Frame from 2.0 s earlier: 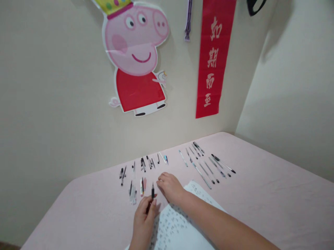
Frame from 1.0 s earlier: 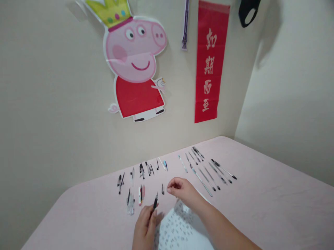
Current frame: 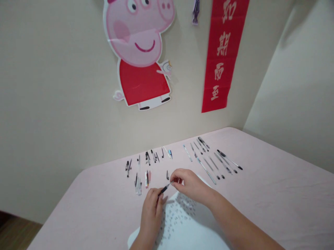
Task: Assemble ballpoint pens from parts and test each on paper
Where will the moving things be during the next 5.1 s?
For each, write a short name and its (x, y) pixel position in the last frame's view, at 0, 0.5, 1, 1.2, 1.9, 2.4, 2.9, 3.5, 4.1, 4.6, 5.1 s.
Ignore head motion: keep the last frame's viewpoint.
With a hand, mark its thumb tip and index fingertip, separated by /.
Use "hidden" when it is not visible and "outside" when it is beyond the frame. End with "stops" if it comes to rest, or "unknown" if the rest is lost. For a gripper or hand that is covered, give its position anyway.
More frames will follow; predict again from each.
clear ballpoint pen with black grip: (162, 191) (162, 192) (162, 193) (162, 193) (162, 194) (163, 194) (162, 194) (162, 194) (157, 190) (172, 198) (191, 205)
left hand: (162, 195)/(166, 190) (162, 196)/(167, 190) (162, 196)/(167, 190) (162, 196)/(167, 190) (163, 197)/(167, 190) (163, 197)/(167, 190) (163, 197)/(167, 190) (161, 197)/(165, 189) (158, 195)/(162, 194) (163, 200)/(169, 199) (166, 215)/(178, 217)
right hand: (175, 184)/(171, 185) (173, 186)/(169, 187) (172, 187)/(169, 188) (171, 187)/(169, 189) (168, 186)/(172, 188) (170, 186)/(174, 191) (172, 188)/(172, 190) (171, 188)/(171, 190) (167, 190)/(157, 185) (176, 189)/(169, 184) (178, 215)/(179, 219)

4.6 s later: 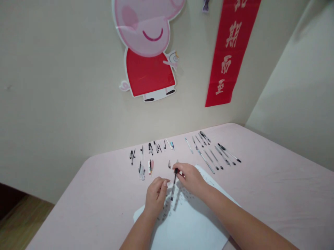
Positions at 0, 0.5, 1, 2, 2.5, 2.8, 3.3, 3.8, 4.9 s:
clear ballpoint pen with black grip: (174, 182) (191, 188) (189, 199) (189, 198) (189, 199) (189, 199) (190, 200) (193, 193) (186, 186)
left hand: (166, 183)/(171, 184) (168, 196)/(179, 199) (168, 198)/(179, 200) (169, 200)/(177, 207) (169, 199)/(178, 207) (169, 199)/(178, 207) (169, 200)/(178, 206) (169, 200)/(178, 206) (163, 188)/(168, 189)
right hand: (178, 175)/(171, 170) (180, 196)/(180, 200) (183, 209)/(179, 210) (184, 209)/(180, 211) (184, 207)/(180, 210) (184, 208)/(179, 210) (185, 209)/(181, 213) (185, 205)/(182, 206) (175, 182)/(170, 178)

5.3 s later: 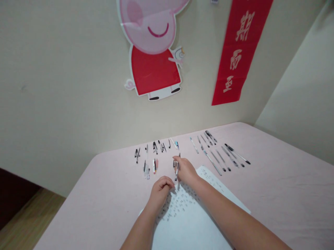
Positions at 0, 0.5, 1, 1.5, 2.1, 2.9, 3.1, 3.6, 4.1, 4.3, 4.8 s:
clear ballpoint pen with black grip: (177, 169) (178, 167) (172, 178) (172, 178) (184, 163) (179, 166) stops
clear pen cap with black clip: (174, 164) (175, 164) (163, 170) (163, 171) (165, 172) (167, 175) stops
left hand: (168, 189)/(174, 190) (170, 186)/(174, 186) (165, 173)/(163, 170) (166, 174)/(165, 174) (167, 175)/(167, 172) (170, 177)/(172, 176) stops
right hand: (177, 168)/(173, 158) (177, 168)/(173, 157) (169, 176)/(162, 166) (167, 179)/(162, 168) (181, 156)/(170, 163) (176, 160)/(165, 168) (176, 161)/(164, 169) stops

